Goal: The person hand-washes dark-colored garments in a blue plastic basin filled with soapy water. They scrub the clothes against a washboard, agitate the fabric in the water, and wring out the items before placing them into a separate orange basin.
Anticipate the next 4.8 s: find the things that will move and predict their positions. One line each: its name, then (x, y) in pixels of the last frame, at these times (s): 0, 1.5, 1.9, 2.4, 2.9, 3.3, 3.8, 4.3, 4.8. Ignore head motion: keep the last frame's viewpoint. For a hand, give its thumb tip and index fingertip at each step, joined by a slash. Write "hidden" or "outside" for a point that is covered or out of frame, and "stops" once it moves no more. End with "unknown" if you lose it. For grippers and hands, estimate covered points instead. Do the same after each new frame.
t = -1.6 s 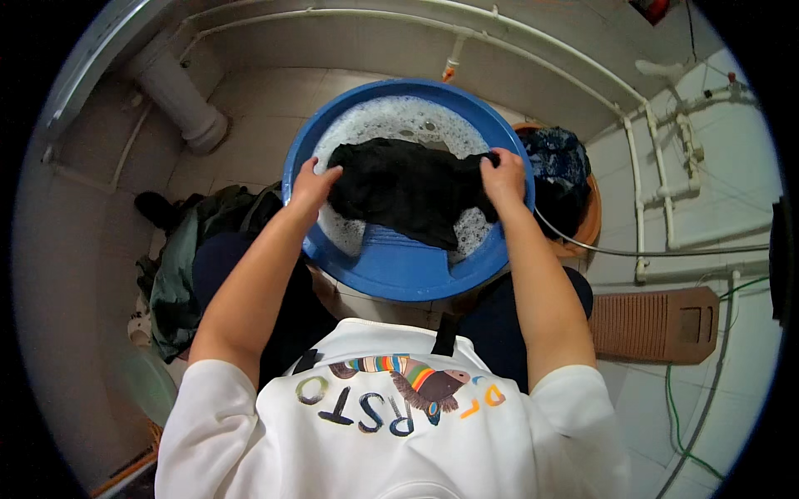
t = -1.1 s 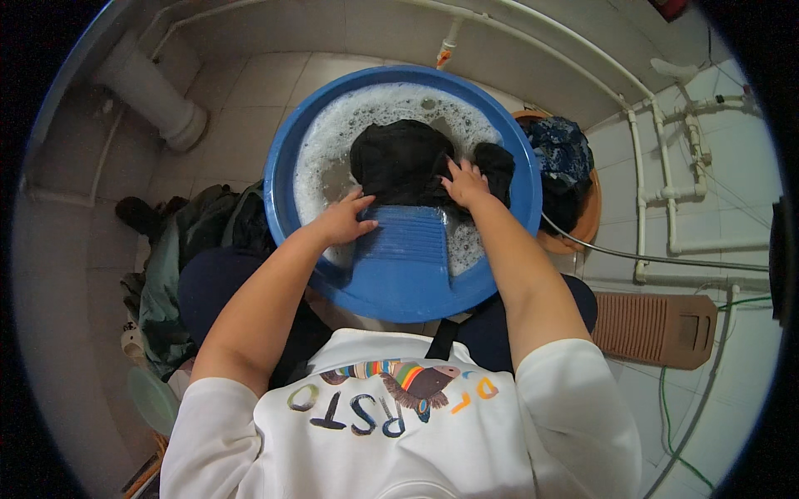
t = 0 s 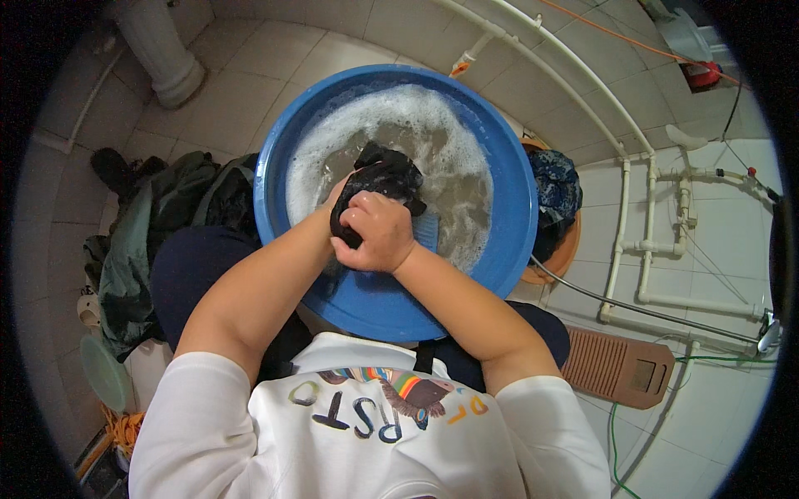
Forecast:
black garment: (381, 185) (426, 166) (423, 152) (393, 140) (379, 165) (369, 157) (388, 169) stops
left hand: (373, 163)/(389, 174) (351, 153)/(345, 138) (314, 123)/(323, 100) (395, 177)/(394, 164) (379, 162)/(396, 177) (367, 179)/(372, 179) (383, 163)/(399, 185) (382, 186)/(396, 190) (364, 158)/(374, 158)
right hand: (350, 226)/(356, 220) (533, 161)/(537, 141) (558, 168)/(566, 153) (455, 208)/(463, 187) (387, 242)/(379, 209) (445, 211)/(453, 207) (348, 234)/(356, 220) (371, 210)/(372, 209) (433, 204)/(447, 192)

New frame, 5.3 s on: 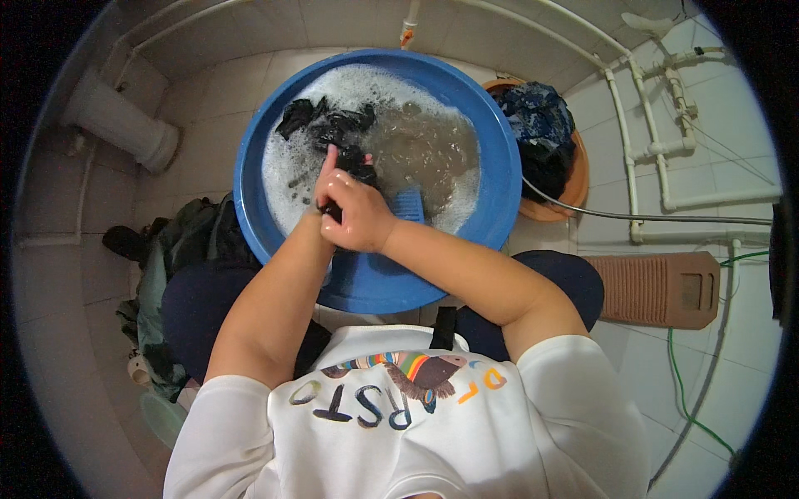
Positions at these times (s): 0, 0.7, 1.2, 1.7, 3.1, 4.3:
black garment: (342, 140) (366, 152) (354, 140) (350, 137) (348, 143) (371, 154)
left hand: (329, 149)/(361, 153) (362, 158)/(377, 162) (344, 146)/(368, 150) (364, 161)/(384, 165) (335, 139)/(360, 150) (344, 159)/(360, 164)
right hand: (326, 217)/(328, 201) (405, 144)/(417, 150) (379, 165)/(385, 148) (370, 165)/(379, 171) (324, 228)/(316, 216) (411, 161)/(424, 147)

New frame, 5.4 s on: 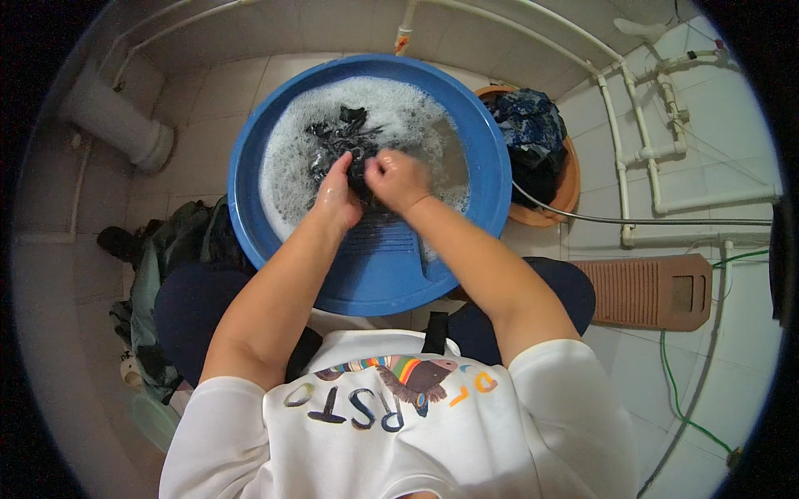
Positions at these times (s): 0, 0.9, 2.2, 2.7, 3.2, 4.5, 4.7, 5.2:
black garment: (351, 145) (376, 174) (382, 172) (356, 157) (384, 204) (387, 193) (410, 184) (380, 178)
left hand: (349, 153)/(368, 157) (347, 172)/(323, 163) (328, 147)/(338, 152) (328, 146)/(344, 146) (356, 154)/(372, 159) (332, 148)/(354, 151) (343, 164)/(359, 163) (336, 147)/(358, 147)
right hand: (370, 162)/(381, 166) (407, 165)/(420, 148) (400, 141)/(417, 131) (354, 171)/(359, 150) (364, 157)/(367, 161) (316, 231)/(315, 207) (350, 170)/(359, 171) (391, 129)/(398, 135)

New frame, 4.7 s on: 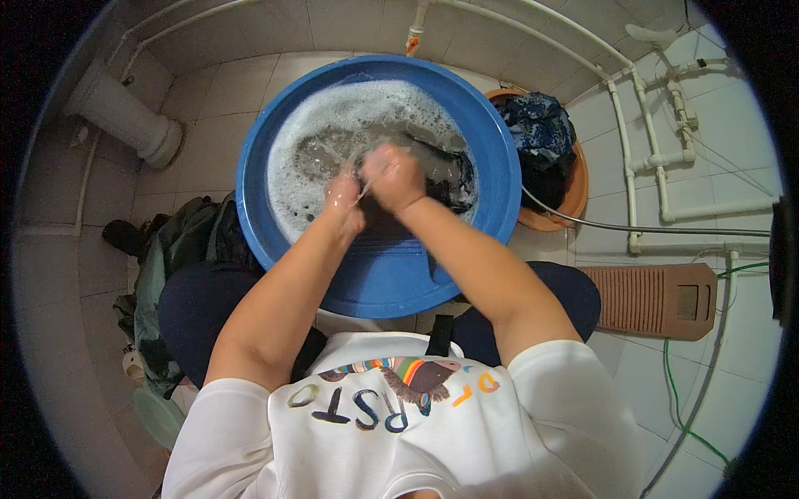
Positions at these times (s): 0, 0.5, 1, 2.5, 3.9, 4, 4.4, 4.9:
black garment: (418, 187) (389, 179) (372, 184) (382, 191) (364, 174) (366, 171) (387, 188) (376, 172)
left hand: (352, 165)/(368, 165) (344, 147)/(367, 148) (345, 157)/(323, 136) (359, 153)/(371, 162) (321, 155)/(345, 159) (324, 158)/(348, 162) (361, 151)/(373, 155) (352, 175)/(321, 164)
right hand: (358, 172)/(367, 172) (400, 131)/(407, 137) (372, 184)/(368, 154) (387, 140)/(398, 145) (311, 222)/(324, 212) (312, 223)/(325, 213) (400, 145)/(417, 139) (411, 174)/(429, 160)

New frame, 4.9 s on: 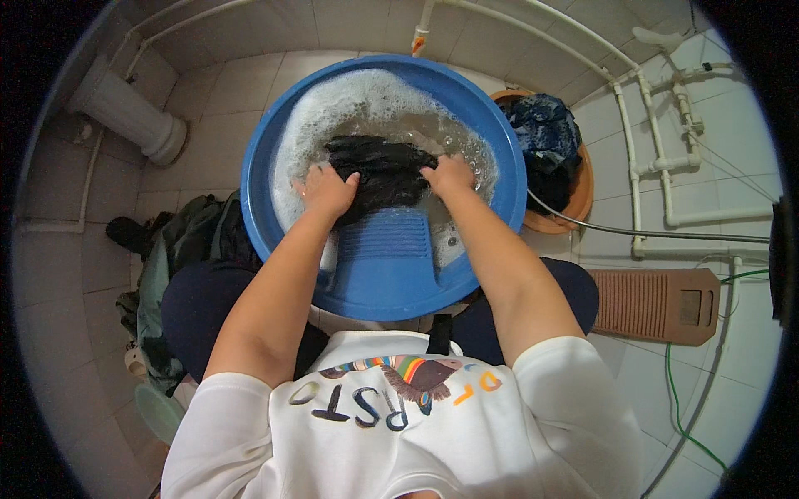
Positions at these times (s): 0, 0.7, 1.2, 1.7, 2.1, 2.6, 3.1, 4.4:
black garment: (381, 172) (368, 198) (371, 152) (343, 151) (343, 148) (325, 153) (343, 149) (340, 155)
left hand: (356, 175)/(325, 164) (340, 158)/(358, 164) (385, 184)/(374, 146) (383, 174)/(376, 167) (358, 168)/(349, 168) (352, 159)/(368, 151) (355, 166)/(372, 167) (364, 159)/(394, 164)
right hand: (416, 175)/(433, 161) (342, 200)/(357, 184) (398, 182)/(406, 153) (392, 165)/(395, 134) (434, 156)/(462, 160) (323, 218)/(318, 200) (333, 204)/(337, 199) (371, 160)/(375, 166)

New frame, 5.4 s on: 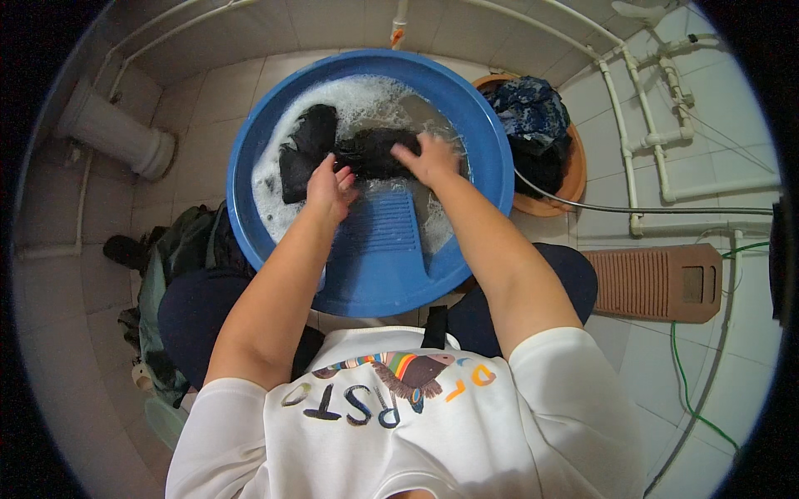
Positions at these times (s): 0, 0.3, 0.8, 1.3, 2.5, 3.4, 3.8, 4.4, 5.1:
black garment: (343, 150) (328, 150) (309, 157) (325, 154) (356, 150) (346, 154) (350, 160) (359, 156) (360, 164)
left hand: (331, 155)/(333, 162) (317, 158)/(330, 165) (322, 146)/(339, 153) (324, 158)/(342, 162) (324, 158)/(333, 165) (323, 152)/(340, 152) (325, 155)/(339, 157) (333, 158)/(319, 151) (296, 140)/(336, 140)
right hand: (405, 148)/(427, 136) (392, 148)/(403, 133) (319, 230)/(301, 206) (319, 199)/(326, 193) (420, 158)/(424, 136) (336, 173)/(345, 177) (320, 182)/(330, 184) (384, 155)/(385, 127) (317, 218)/(312, 182)

